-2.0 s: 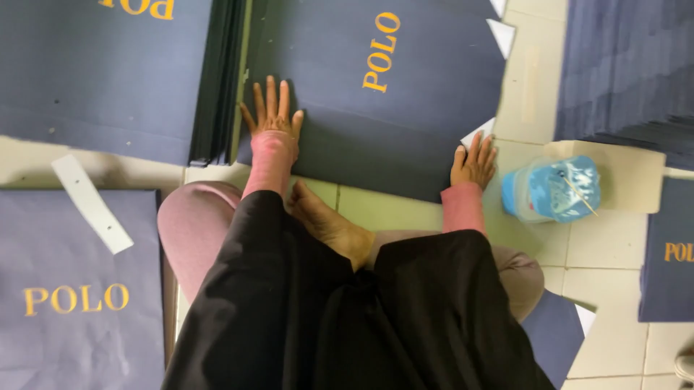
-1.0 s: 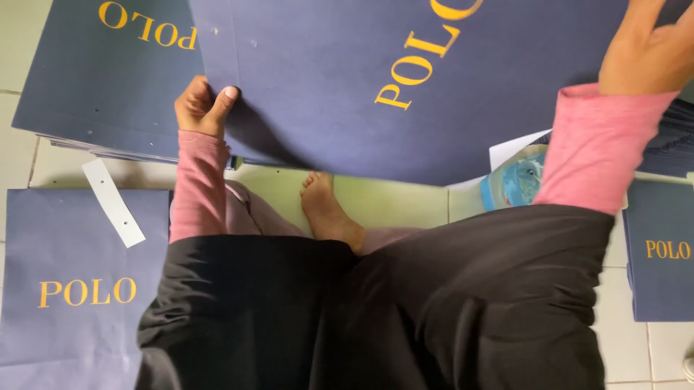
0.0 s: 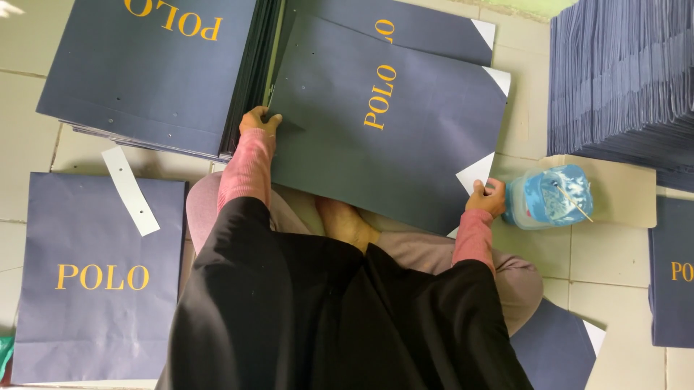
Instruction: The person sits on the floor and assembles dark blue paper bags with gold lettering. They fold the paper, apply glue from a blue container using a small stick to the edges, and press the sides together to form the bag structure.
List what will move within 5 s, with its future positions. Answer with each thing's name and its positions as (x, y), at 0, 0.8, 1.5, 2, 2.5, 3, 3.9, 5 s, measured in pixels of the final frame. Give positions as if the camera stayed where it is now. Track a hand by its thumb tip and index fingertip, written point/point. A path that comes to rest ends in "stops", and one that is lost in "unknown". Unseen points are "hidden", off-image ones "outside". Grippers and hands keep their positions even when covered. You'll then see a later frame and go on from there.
dark blue POLO paper bag: (385, 125) (412, 106) (414, 151) (381, 163) (346, 154) (360, 150) (373, 150) (394, 159)
left hand: (279, 117)/(272, 113) (254, 57)/(244, 60) outside outside outside (379, 79)/(368, 76) (422, 102)/(416, 95) (347, 74)/(343, 78)
right hand: (479, 180)/(488, 181) (566, 182)/(568, 185) (567, 179)/(602, 142) (437, 168)/(459, 109) (397, 149)/(427, 131) (406, 125)/(425, 98) (543, 135)/(556, 136) (517, 129)/(504, 144)

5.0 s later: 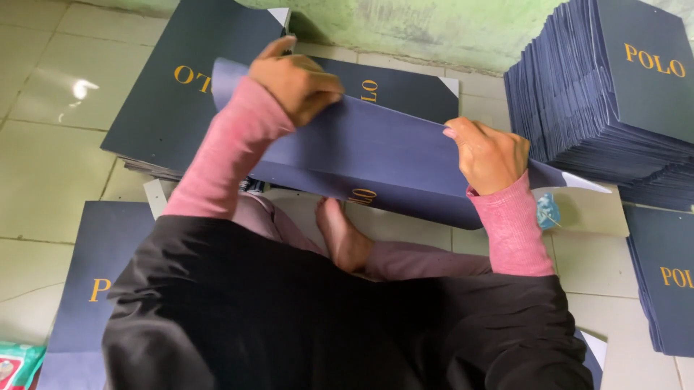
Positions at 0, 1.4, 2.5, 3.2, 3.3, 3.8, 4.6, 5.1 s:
dark blue POLO paper bag: (374, 152) (373, 150) (361, 177) (362, 195) (362, 197) (355, 213) stops
left hand: (335, 90)/(333, 94) (377, 187)/(370, 170) (387, 159)/(382, 138) (382, 148)/(372, 130) (380, 154)/(371, 134) (372, 154)/(373, 137) (310, 141)/(306, 125) (307, 140)/(301, 127)
right hand: (462, 124)/(454, 135) (390, 206)/(393, 216) (362, 239)/(352, 248) (371, 263)/(358, 274) (367, 275)/(358, 289) (369, 155)/(373, 140) (398, 159)/(418, 146) (308, 146)/(308, 127)

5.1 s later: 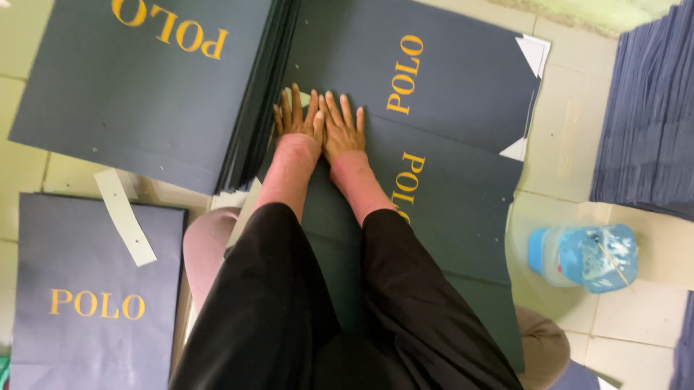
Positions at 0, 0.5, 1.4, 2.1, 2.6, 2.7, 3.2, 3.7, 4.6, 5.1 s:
dark blue POLO paper bag: (374, 222) (368, 221) (368, 222) (371, 224) (372, 217) (378, 218) (386, 213) (408, 117) (406, 123) (409, 133)
left hand: (322, 119)/(317, 97) (330, 119)/(317, 92) (330, 121)/(305, 92) (329, 120)/(329, 99) (328, 123)/(326, 96) (328, 127)/(322, 97) (271, 201)/(272, 167) (295, 110)/(283, 89) (278, 100)/(277, 106) (275, 124)/(266, 119)
right hand: (323, 130)/(325, 102) (500, 164)/(522, 156) (437, 150)/(447, 131) (331, 133)/(340, 104) (501, 166)/(519, 155) (501, 175)/(522, 164) (504, 289)/(512, 281) (507, 190)/(514, 182) (535, 180)/(534, 186) (405, 171)/(400, 157)

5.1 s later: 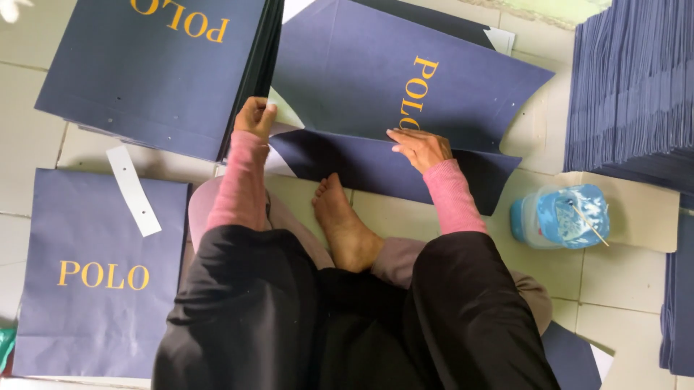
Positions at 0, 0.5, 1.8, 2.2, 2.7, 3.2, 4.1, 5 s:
dark blue POLO paper bag: (396, 108) (403, 94) (394, 109) (395, 106) (396, 103) (403, 109) (404, 108) (394, 147)
left hand: (273, 107)/(264, 103) (366, 176)/(360, 151) (330, 149)/(331, 119) (336, 147)/(332, 116) (351, 147)/(341, 114) (337, 142)/(328, 111) (337, 146)/(328, 116) (342, 165)/(340, 142)
right hand: (395, 145)/(389, 133) (399, 116)/(387, 105) (375, 159)/(362, 148) (383, 162)/(370, 150) (396, 164)/(381, 152) (434, 175)/(441, 151) (362, 159)/(351, 144) (394, 114)/(401, 77)

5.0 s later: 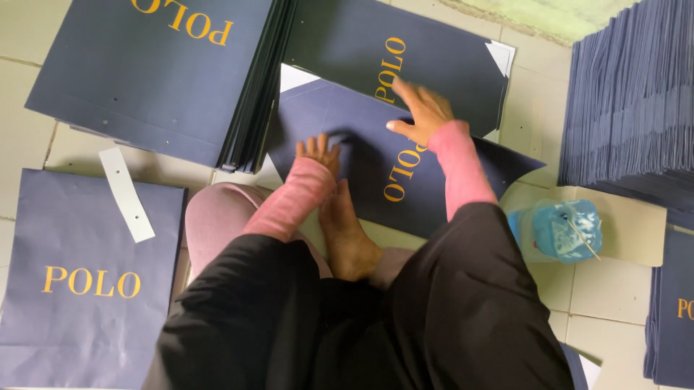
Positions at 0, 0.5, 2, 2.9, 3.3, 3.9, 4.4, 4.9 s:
dark blue POLO paper bag: (390, 157) (396, 151) (395, 153) (393, 157) (385, 178) (410, 181) (358, 126) (126, 75)
left hand: (337, 173)/(336, 149) (373, 136)/(373, 112) (330, 102)/(326, 81) (368, 139)/(368, 113) (319, 164)/(301, 140) (386, 256)/(376, 230) (243, 176)/(242, 175) (67, 121)/(51, 130)
right hand: (392, 125)/(400, 88) (391, 116)/(397, 103) (440, 143)/(447, 126) (455, 156)/(468, 135) (479, 170)/(491, 155) (573, 198)/(573, 182) (481, 150)/(514, 127) (184, 166)/(218, 138)

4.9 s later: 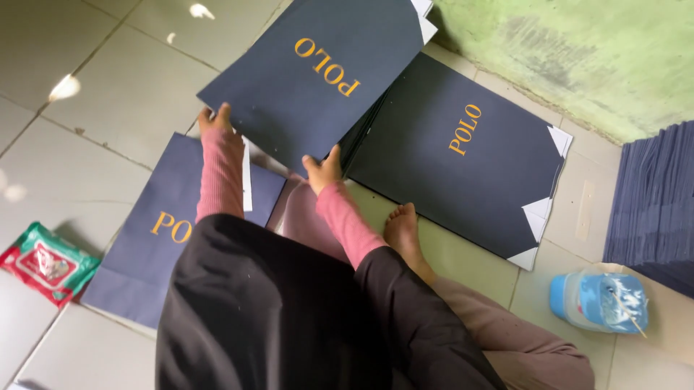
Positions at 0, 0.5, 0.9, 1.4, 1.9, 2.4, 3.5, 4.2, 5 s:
dark blue POLO paper bag: (320, 70) (321, 45) (328, 46) (337, 65) stops
dark blue POLO paper bag: (455, 152) (455, 152) (455, 152) (455, 152) (461, 150) (461, 150) (465, 150) (456, 162) (453, 169)
left hand: (231, 98)/(211, 102) (248, 103)/(214, 99) (252, 97)/(211, 102) (391, 176)/(388, 152) (384, 169)/(373, 149) (376, 158)/(366, 145) (366, 126)/(358, 136) (407, 259)/(421, 235) (408, 231)/(413, 232)
right hand: (308, 151)/(336, 138) (310, 143)/(342, 123) (316, 148)/(341, 129) (431, 197)/(432, 186) (447, 223)/(452, 202) (459, 220)/(457, 210) (469, 190)/(476, 181) (454, 186)/(453, 169) (436, 196)/(438, 174)

